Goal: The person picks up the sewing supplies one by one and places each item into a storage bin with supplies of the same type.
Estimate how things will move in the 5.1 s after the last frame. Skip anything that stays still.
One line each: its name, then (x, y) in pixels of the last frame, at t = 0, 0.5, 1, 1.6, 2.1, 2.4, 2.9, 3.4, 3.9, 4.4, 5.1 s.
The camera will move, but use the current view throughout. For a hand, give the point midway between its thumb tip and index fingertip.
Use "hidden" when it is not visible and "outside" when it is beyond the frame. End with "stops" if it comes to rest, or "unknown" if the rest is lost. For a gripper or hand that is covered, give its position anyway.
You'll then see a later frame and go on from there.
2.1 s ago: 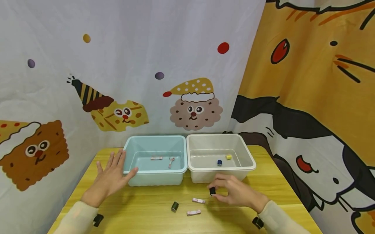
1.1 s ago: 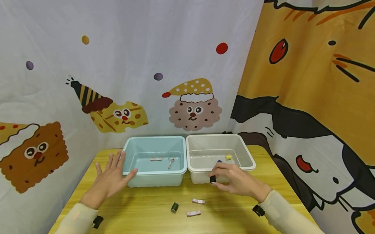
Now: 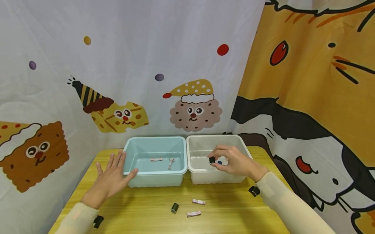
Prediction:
black thread spool: (212, 160) (209, 149) (208, 141) (209, 138) (211, 139) (201, 157) stops
right hand: (211, 163) (208, 153) (207, 144) (208, 141) (210, 140) (210, 141) (210, 142) (211, 143) (212, 145) (213, 149) (212, 158)

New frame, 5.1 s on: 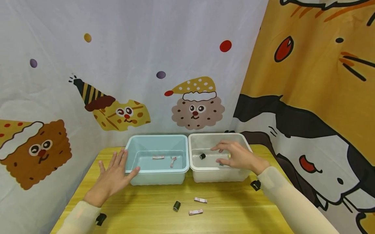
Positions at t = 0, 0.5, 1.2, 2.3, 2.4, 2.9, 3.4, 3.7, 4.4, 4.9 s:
right hand: (214, 157) (213, 167) (206, 182) (200, 199) (198, 199) (198, 201) (197, 202) (197, 202) (196, 200) (196, 196)

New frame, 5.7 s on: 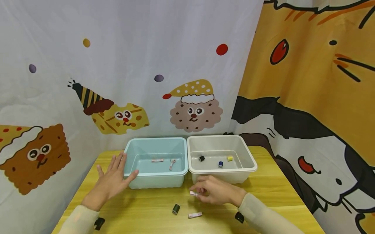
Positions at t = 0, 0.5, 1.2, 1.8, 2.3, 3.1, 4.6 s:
small pink and white clip: (195, 194) (193, 191) (188, 186) (179, 169) (173, 160) (165, 150) (158, 145)
right hand: (194, 195) (194, 193) (189, 188) (180, 172) (175, 162) (166, 152) (158, 146)

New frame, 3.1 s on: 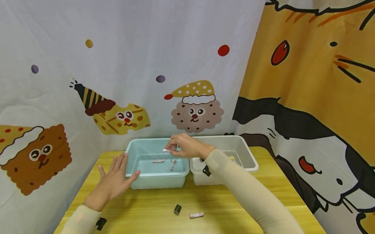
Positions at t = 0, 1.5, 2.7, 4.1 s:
small pink and white clip: (167, 150) (160, 145) (167, 162) (167, 162)
right hand: (168, 152) (159, 147) (159, 147) (171, 160)

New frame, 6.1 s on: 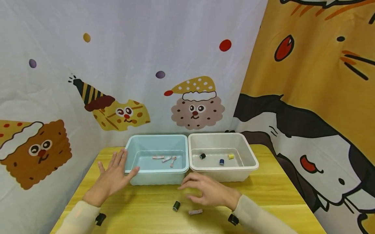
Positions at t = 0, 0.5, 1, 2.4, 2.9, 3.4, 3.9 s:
small pink and white clip: (196, 212) (196, 212) (196, 212) (194, 211) (195, 210) (193, 208) (192, 205)
right hand: (183, 195) (188, 203) (191, 208) (194, 213) (195, 212) (194, 210) (194, 207)

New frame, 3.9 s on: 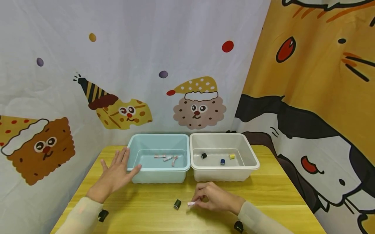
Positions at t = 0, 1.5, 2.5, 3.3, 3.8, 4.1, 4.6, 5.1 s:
small pink and white clip: (193, 203) (187, 184) (181, 168) (172, 152) (170, 146) (170, 142) (170, 139) (175, 139)
right hand: (194, 205) (189, 187) (182, 170) (174, 155) (172, 149) (171, 144) (172, 142) (174, 140)

